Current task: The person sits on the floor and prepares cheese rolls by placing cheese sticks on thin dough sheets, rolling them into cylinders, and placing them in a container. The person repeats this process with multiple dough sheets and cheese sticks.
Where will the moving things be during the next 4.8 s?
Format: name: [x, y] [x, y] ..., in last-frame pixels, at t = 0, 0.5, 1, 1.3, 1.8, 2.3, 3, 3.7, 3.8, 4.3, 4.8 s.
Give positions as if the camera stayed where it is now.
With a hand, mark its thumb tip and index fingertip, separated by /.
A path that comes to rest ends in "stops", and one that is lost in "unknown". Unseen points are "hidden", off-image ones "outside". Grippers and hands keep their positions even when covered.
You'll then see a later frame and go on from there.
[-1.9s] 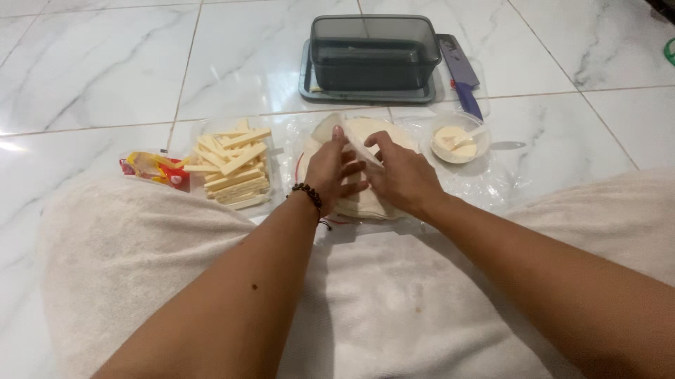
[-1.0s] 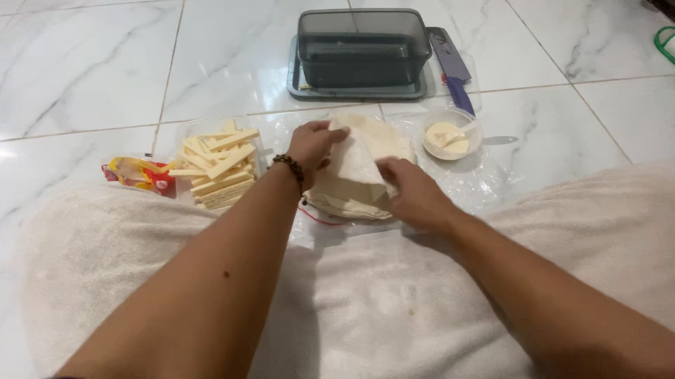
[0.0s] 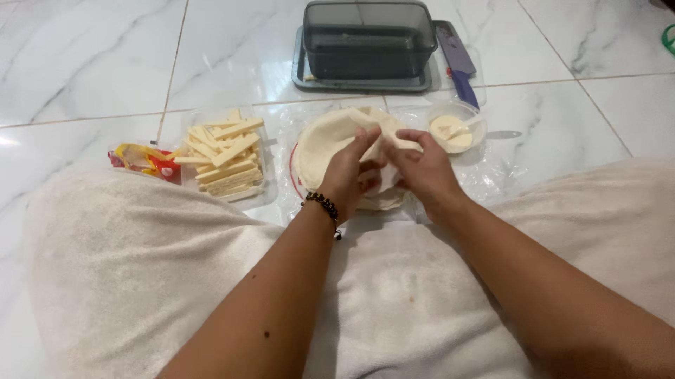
thin round dough sheet: [380, 156] [376, 134] [401, 135] [448, 118] [401, 52] [422, 60] [348, 136] [335, 132] stops
clear tub of cheese sticks: [226, 158] [226, 158] [226, 158] [226, 158] [226, 158] [226, 158] [226, 158] [233, 153] [240, 151] [249, 148] [249, 148]
left hand: [361, 132]/[380, 136] [354, 136]/[356, 132] [363, 157]/[372, 151] [357, 145]/[358, 139] [332, 124]/[352, 146] [376, 126]/[379, 143] [311, 165]/[301, 153] [276, 161]/[269, 150] [277, 162]/[273, 151] [252, 146]/[252, 137] [305, 143]/[306, 139]
right hand: [387, 147]/[397, 141] [399, 142]/[402, 140] [427, 113]/[427, 119] [490, 89]/[484, 100] [443, 1]/[425, 32] [442, 44]/[423, 63] [408, 165]/[413, 145] [367, 178]/[369, 148] [364, 181]/[363, 151] [359, 178]/[358, 153] [329, 143]/[326, 137]

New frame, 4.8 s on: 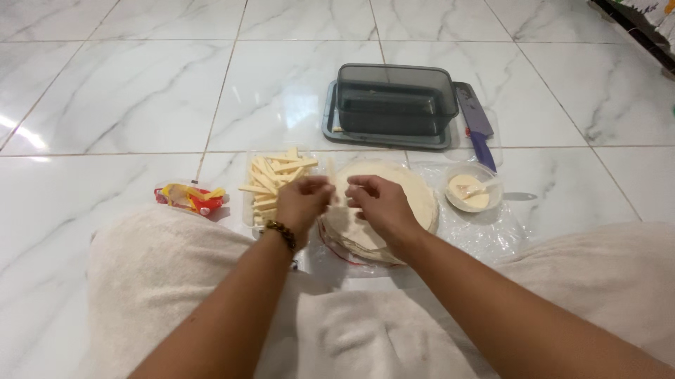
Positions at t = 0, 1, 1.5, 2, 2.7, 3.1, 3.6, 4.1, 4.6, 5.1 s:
cheese stick: [333, 184] [366, 208] [351, 222] [388, 227] [386, 224] [396, 224] stops
cheese stick: hidden hidden [273, 162] [358, 222] [360, 226] [358, 222] [358, 223] [359, 221] stops
left hand: [329, 188]/[330, 183] [272, 191]/[276, 190] [279, 158]/[275, 158] [354, 213]/[353, 201] [351, 227]/[354, 223] [349, 227]/[348, 216] [350, 224]/[348, 220] [351, 223]/[351, 216] [356, 221]/[358, 217] [358, 222]/[360, 220]
right hand: [353, 191]/[350, 184] [370, 211]/[368, 206] [358, 206]/[355, 198] [403, 220]/[401, 214] [396, 233]/[398, 213] [425, 215]/[433, 220] [425, 209]/[432, 213] [433, 194]/[439, 189] [389, 226]/[389, 223] [387, 227]/[388, 223]

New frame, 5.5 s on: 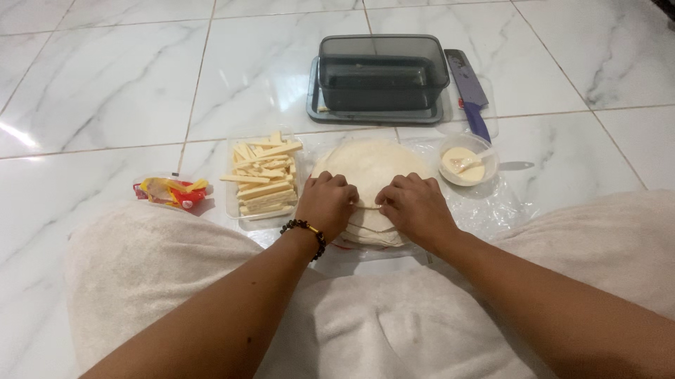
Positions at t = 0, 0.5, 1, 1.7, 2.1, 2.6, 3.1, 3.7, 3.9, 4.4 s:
left hand: [353, 204]/[354, 203] [327, 196]/[334, 185] [332, 199]/[338, 190] [345, 200]/[346, 200] [345, 201]/[347, 200] [344, 210]/[354, 191] [358, 202]/[359, 202] [354, 195]/[354, 173] [355, 191]/[357, 191] [352, 206]/[356, 202]
right hand: [380, 210]/[381, 205] [381, 229]/[385, 220] [440, 190]/[434, 177] [390, 207]/[392, 201] [389, 208]/[392, 201] [385, 233]/[384, 216] [389, 212]/[387, 196] [392, 195]/[393, 180] [389, 197]/[387, 197] [389, 212]/[392, 202]

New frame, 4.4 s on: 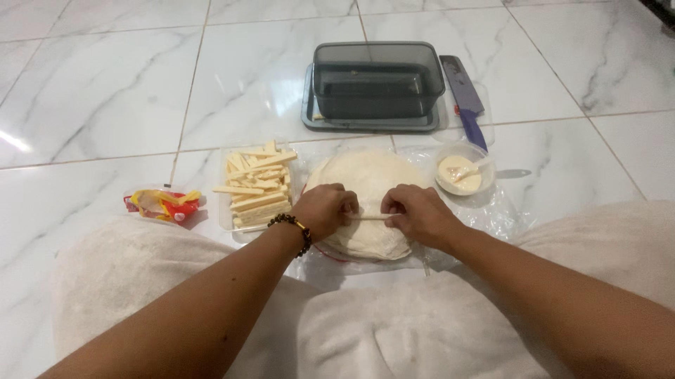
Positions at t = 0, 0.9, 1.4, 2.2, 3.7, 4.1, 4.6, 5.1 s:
thin round dough sheet: [368, 205] [368, 197] [370, 194] [370, 180] [369, 220] [370, 214] [366, 209] [360, 200]
left hand: [347, 217]/[351, 213] [347, 208]/[352, 198] [347, 204]/[350, 202] [348, 193]/[353, 187] [346, 236]/[350, 225] [345, 237]/[351, 220] [346, 219]/[350, 208] [336, 206]/[341, 195]
right hand: [385, 223]/[388, 213] [385, 206]/[389, 206] [388, 206]/[394, 205] [388, 196]/[385, 188] [392, 237]/[387, 236] [389, 233]/[382, 226] [401, 236]/[374, 211] [394, 221]/[367, 203]

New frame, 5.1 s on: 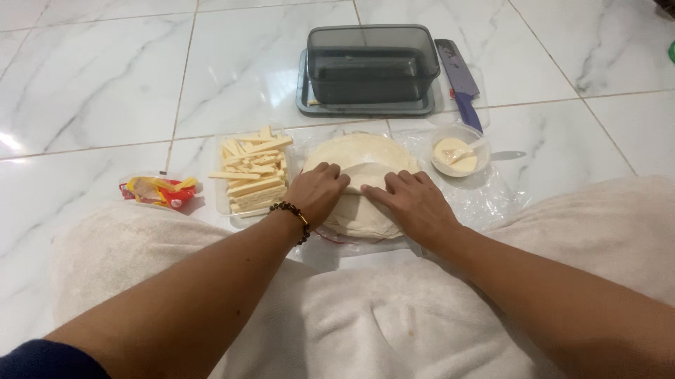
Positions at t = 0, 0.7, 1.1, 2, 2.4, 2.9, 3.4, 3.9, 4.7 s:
thin round dough sheet: [358, 186] [360, 181] [368, 179] [370, 179] [368, 178] [370, 180] [373, 180] [370, 180] [367, 180]
small translucent pastry brush: [467, 151] [467, 151] [467, 151] [470, 127] [458, 141] [473, 139] [386, 144] [382, 142] [376, 149]
left hand: [335, 194]/[339, 183] [391, 223]/[366, 180] [393, 213]/[365, 172] [387, 216]/[363, 171] [388, 216]/[362, 168] [385, 218]/[362, 171] [382, 220]/[357, 177] [379, 222]/[352, 185] [378, 221]/[347, 176]
right hand: [393, 206]/[366, 189] [383, 191]/[371, 184] [413, 176]/[410, 159] [476, 119]/[476, 121] [474, 121]/[468, 126] [510, 127]/[504, 129] [406, 120]/[403, 125] [392, 117]/[393, 123] [387, 124]/[389, 128]

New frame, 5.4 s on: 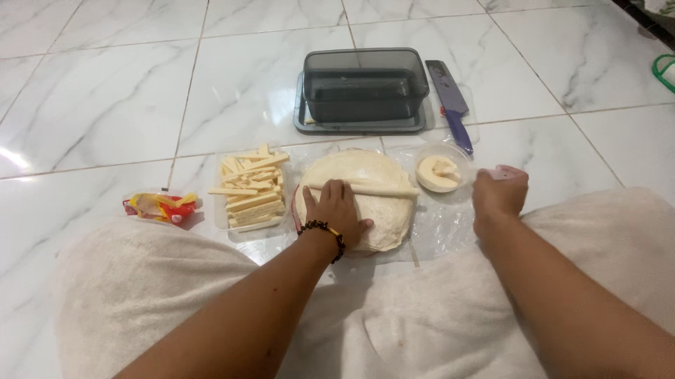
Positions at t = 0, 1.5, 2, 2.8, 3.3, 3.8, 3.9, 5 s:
thin round dough sheet: [362, 188] [359, 172] [360, 164] [366, 165] [368, 165] [375, 167] [375, 166] [343, 120]
small translucent pastry brush: [477, 173] [454, 176] [454, 176] [454, 176] [454, 176] hidden hidden hidden
left hand: [371, 221]/[343, 182] [335, 180]/[342, 174] [340, 164]/[339, 170] [356, 170]/[352, 172] [353, 172]/[348, 173] [344, 168]/[345, 165] [342, 168]/[346, 164] [306, 110]/[317, 105]
right hand: [482, 175]/[501, 169] [379, 182]/[371, 173] [382, 173]/[374, 170] [370, 168]/[375, 171] [375, 169]/[374, 176] [378, 125]/[376, 114] [380, 123]/[377, 113] [376, 119]/[373, 138]

